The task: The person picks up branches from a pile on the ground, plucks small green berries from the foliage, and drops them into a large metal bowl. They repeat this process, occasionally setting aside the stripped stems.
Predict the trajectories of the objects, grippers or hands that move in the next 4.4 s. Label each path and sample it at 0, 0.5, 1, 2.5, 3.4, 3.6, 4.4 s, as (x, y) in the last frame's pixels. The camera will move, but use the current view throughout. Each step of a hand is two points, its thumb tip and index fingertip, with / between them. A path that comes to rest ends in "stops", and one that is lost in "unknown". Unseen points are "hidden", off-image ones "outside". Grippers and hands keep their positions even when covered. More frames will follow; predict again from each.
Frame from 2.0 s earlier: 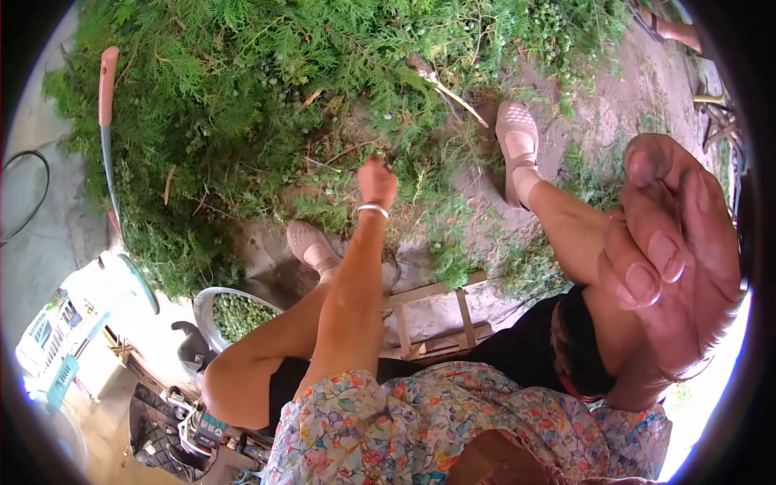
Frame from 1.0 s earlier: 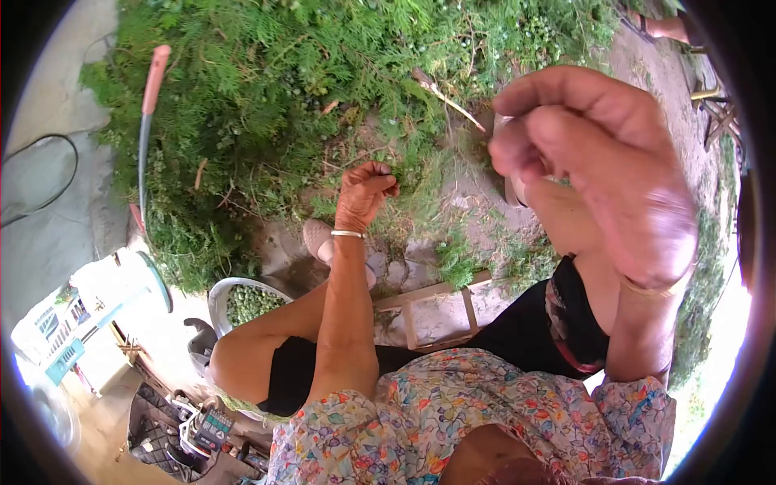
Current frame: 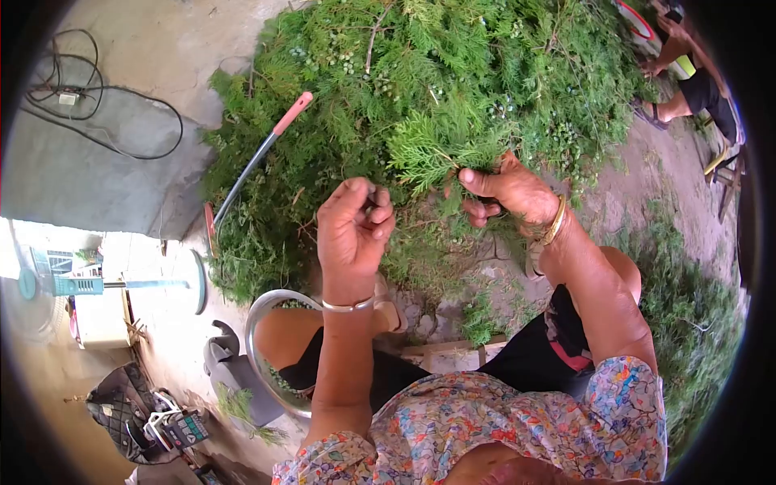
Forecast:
leafy green cypress sprig: (446, 155) (461, 156) (465, 150) (409, 241) (444, 210) (444, 213) (424, 220)
handful of small green berries: (369, 204) hidden hidden hidden (284, 278) hidden hidden
left hand: (350, 182)/(365, 188) (422, 253)/(426, 257) (420, 215)/(423, 218) (350, 261)/(336, 244) (254, 265)/(274, 267) (354, 271)/(356, 267) (219, 315)/(216, 308)
right hand: (456, 176)/(455, 190) (476, 150)/(466, 180) (455, 170)/(461, 171) (441, 232)/(426, 212) (465, 196)/(452, 178) (467, 196)/(457, 182) (471, 178)/(461, 158)

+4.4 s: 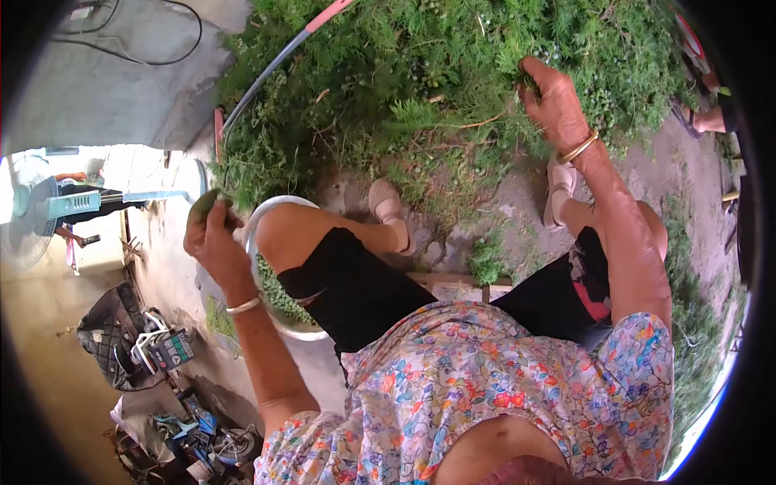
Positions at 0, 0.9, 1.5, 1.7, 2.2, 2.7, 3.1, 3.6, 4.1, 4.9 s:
handful of small green berries: hidden hidden hidden hidden hidden hidden hidden hidden (451, 184) (421, 160)
left hand: (220, 203)/(217, 195) (445, 169)/(438, 162) (485, 239)/(484, 239) (487, 243)/(486, 242) (475, 210)/(474, 211) (453, 177)/(452, 178) (466, 156)/(464, 153) (482, 171)/(476, 166) (457, 177)/(454, 176) (426, 161)/(423, 158)

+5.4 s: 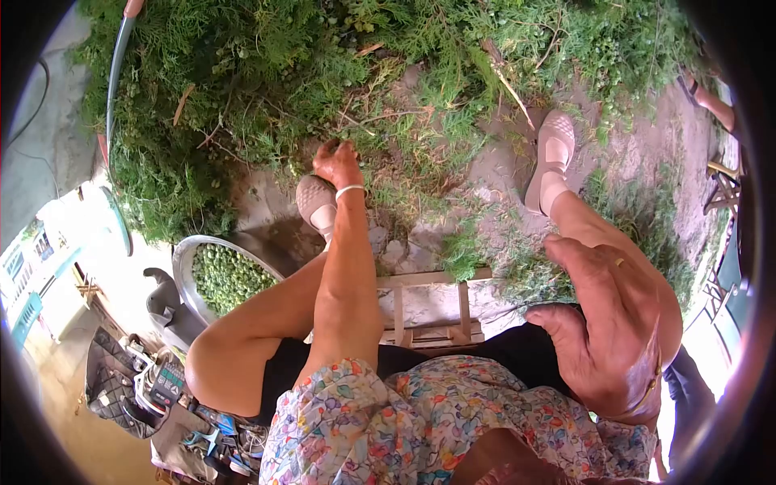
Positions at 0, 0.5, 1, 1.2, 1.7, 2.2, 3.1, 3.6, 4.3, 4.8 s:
handful of small green berries: hidden hidden hidden (410, 154) (387, 154) (365, 154) (350, 177) (376, 176) (418, 176) hidden
left hand: (347, 141)/(342, 137) (339, 145)/(339, 141) (369, 154)/(369, 151) (408, 143)/(411, 142) (482, 111)/(475, 105) (360, 134)/(362, 134) (343, 161)/(346, 161) (364, 159)/(357, 162) (432, 159)/(432, 158) (403, 113)/(402, 116)
right hand: (537, 317)/(574, 246) (527, 332)/(570, 252) (537, 328)/(571, 250) (549, 340)/(573, 259) (575, 319)/(608, 238) (555, 321)/(583, 247) (545, 322)/(565, 246) (548, 316)/(565, 241) (553, 321)/(575, 244) (541, 339)/(572, 255)

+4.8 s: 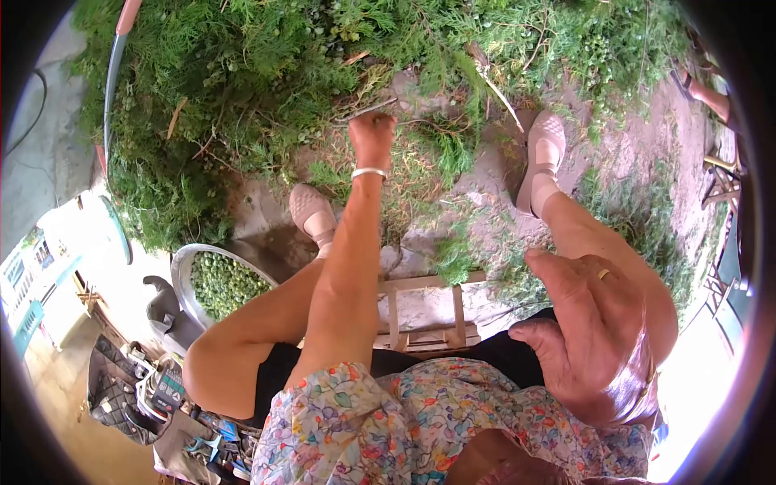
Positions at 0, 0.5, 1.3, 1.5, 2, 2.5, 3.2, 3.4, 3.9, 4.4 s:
small twig with green berry cluster: hidden hidden hidden hidden hidden hidden hidden hidden (392, 177) outside
left hand: (391, 120)/(391, 123) (388, 117)/(383, 115) (218, 317)/(217, 301) (229, 311)/(225, 293) (261, 191)/(263, 181) (270, 170)/(273, 149) (297, 165)/(279, 153) (297, 154)/(289, 150) (341, 172)/(372, 116) outside
right hand: (516, 344)/(545, 260) (528, 318)/(547, 245) (530, 324)/(540, 283) (535, 322)/(549, 267) (524, 305)/(525, 247) (512, 286)/(525, 267) (500, 302)/(493, 231) (501, 286)/(496, 219) (512, 197)/(509, 156) unknown

